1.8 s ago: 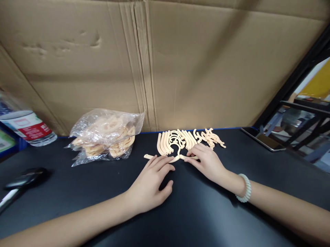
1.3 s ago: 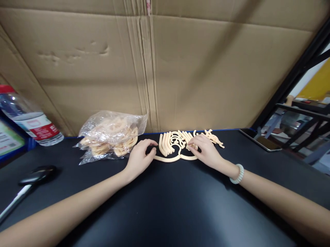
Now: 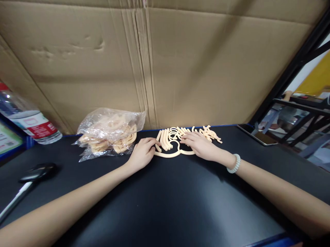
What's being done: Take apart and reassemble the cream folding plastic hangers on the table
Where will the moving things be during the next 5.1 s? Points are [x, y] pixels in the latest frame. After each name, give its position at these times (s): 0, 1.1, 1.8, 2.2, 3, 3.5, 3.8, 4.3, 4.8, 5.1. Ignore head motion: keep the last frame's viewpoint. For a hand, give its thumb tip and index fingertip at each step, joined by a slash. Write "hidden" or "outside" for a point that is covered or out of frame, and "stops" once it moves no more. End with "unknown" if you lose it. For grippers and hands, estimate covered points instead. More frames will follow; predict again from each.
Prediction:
cream hanger arm: [158, 139] [156, 139] [152, 138] [157, 141] [162, 161] [161, 166] [161, 168] [161, 172] stops
cream hanger hook: [174, 128] [174, 129] [178, 121] [197, 129] [186, 154] [183, 152] stops
left hand: [153, 147]/[160, 147] [154, 146]/[157, 146] [149, 146]/[155, 144] [152, 142]/[150, 142] [174, 168]/[170, 166] [175, 171]/[173, 170] [175, 172]/[173, 172] stops
right hand: [192, 144]/[180, 144] [179, 137]/[181, 140] [184, 121]/[185, 123] [194, 138]/[193, 137] [182, 161]/[181, 164] [182, 163]/[181, 166] [180, 165]/[181, 167] stops

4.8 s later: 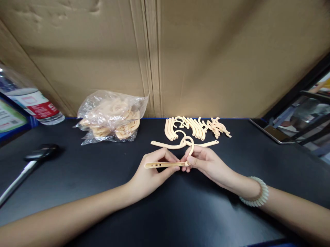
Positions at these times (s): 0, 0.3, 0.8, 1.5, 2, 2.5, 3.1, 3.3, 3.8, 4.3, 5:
cream hanger arm: [164, 165] [164, 163] [162, 156] [165, 151] [160, 146] [160, 145] [159, 144] [159, 145] [159, 145] [161, 148] [165, 152]
cream hanger hook: [191, 146] [192, 146] [193, 146] [188, 147] [178, 140] [178, 140] [178, 140] [178, 140] [178, 141] [175, 149] [177, 154]
cream hanger arm: [203, 130] [203, 130] [203, 130] [203, 130] [203, 130] [201, 129] [200, 126] [203, 123] [191, 131] [197, 140] [191, 147]
left hand: [181, 166]/[177, 167] [180, 165]/[175, 166] [179, 163]/[175, 163] [181, 164]/[174, 152] [178, 158]/[169, 154] [178, 158]/[170, 153] [179, 157]/[170, 152] [179, 157]/[170, 153] [178, 160]/[169, 154] [178, 163]/[171, 157] [179, 165]/[177, 161]
right hand: [184, 158]/[185, 162] [185, 158]/[186, 162] [184, 157]/[184, 160] [183, 160]/[181, 159] [205, 134]/[203, 137] [205, 136]/[202, 137] [202, 134]/[199, 136] [205, 128]/[202, 132] [202, 136]/[197, 135] [186, 155]/[185, 146] [182, 161]/[179, 158]

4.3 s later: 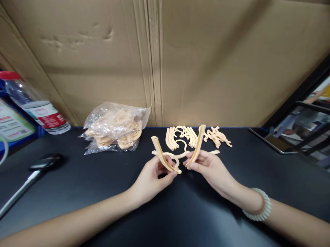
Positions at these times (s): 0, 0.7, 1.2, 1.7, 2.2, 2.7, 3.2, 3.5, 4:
cream hanger arm: [162, 158] [166, 163] [168, 162] [162, 156] [167, 167] [179, 174] [173, 173] [173, 163] [171, 159]
cream hanger hook: [176, 159] [178, 164] [181, 162] [181, 153] [189, 156] [194, 158] [184, 156] [185, 146] [186, 144]
cream hanger arm: [197, 150] [192, 158] [189, 160] [204, 160] [205, 166] [217, 167] [211, 162] [211, 161] [207, 161]
left hand: [180, 173]/[172, 168] [180, 176]/[178, 171] [180, 178]/[178, 175] [179, 172]/[172, 165] [170, 160]/[164, 154] [176, 184]/[185, 180] [174, 181]/[182, 181] [173, 181]/[181, 171] [173, 181]/[180, 166]
right hand: [188, 165]/[187, 157] [184, 172]/[180, 169] [182, 175]/[182, 174] [187, 164]/[189, 163] [207, 139]/[205, 147] [220, 141]/[216, 139] [220, 141]/[217, 140] [223, 142]/[220, 143] [206, 149]/[201, 148]

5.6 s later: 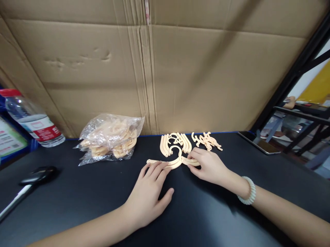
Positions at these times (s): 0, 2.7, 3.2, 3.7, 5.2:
cream hanger arm: [165, 166] [166, 176] stops
cream hanger arm: [195, 163] [206, 165] stops
cream hanger arm: [161, 146] [161, 146] [154, 148] [147, 147] [158, 167]
cream hanger hook: [174, 135] [174, 135] [174, 135] [174, 135] [184, 157]
left hand: [169, 188]/[174, 170] [157, 161]/[163, 150] [148, 153]/[158, 153] [148, 153]/[152, 155] [172, 179]/[163, 170]

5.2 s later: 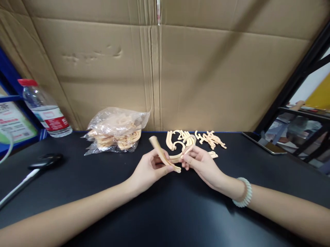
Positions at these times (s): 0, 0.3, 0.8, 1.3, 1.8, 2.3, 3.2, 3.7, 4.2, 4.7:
cream hanger arm: [163, 157] [159, 161] [160, 166] [160, 166] [162, 174] [161, 168] [158, 154] stops
cream hanger hook: [188, 150] [186, 150] [185, 149] [187, 150] [184, 152] [186, 152] [172, 148] [175, 148] [174, 149] [174, 152]
cream hanger arm: [193, 139] [193, 139] [193, 139] [193, 139] [193, 139] [193, 139] [193, 139] [195, 140] [201, 136] [184, 142]
left hand: [176, 168]/[168, 159] [175, 166]/[168, 166] [176, 168]/[171, 170] [175, 168]/[170, 170] [176, 172]/[172, 177] [177, 171]/[171, 175] [179, 166]/[173, 162] [179, 165]/[177, 163] [178, 166]/[173, 164] [178, 168]/[173, 165]
right hand: [181, 159]/[184, 159] [183, 158]/[182, 163] [181, 162]/[180, 166] [182, 162]/[180, 165] [182, 165]/[184, 167] [181, 165]/[184, 168] [188, 151]/[187, 151] [197, 148]/[192, 150] [203, 133]/[200, 133] [192, 151]/[189, 152]

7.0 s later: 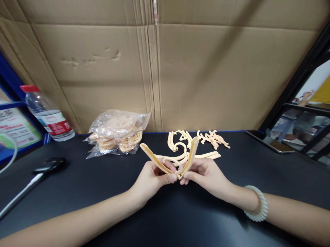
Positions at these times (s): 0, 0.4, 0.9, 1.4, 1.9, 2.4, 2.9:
cream hanger arm: [158, 162] [158, 157] [162, 165] [162, 181] [171, 171] stops
cream hanger hook: [176, 161] [180, 153] [177, 156] [175, 163] [186, 151] stops
cream hanger arm: [191, 158] [189, 156] [200, 168] [194, 179] [198, 164] stops
left hand: [181, 178]/[175, 176] [181, 172]/[176, 170] [165, 155]/[158, 146] [170, 171]/[174, 163] [171, 179]/[177, 176] [172, 179]/[178, 179] [172, 179]/[178, 182]
right hand: [181, 176]/[179, 174] [179, 172]/[177, 170] [209, 143]/[209, 142] [186, 180]/[189, 183] [195, 165]/[194, 161] [197, 164]/[194, 164] [201, 165]/[200, 168]

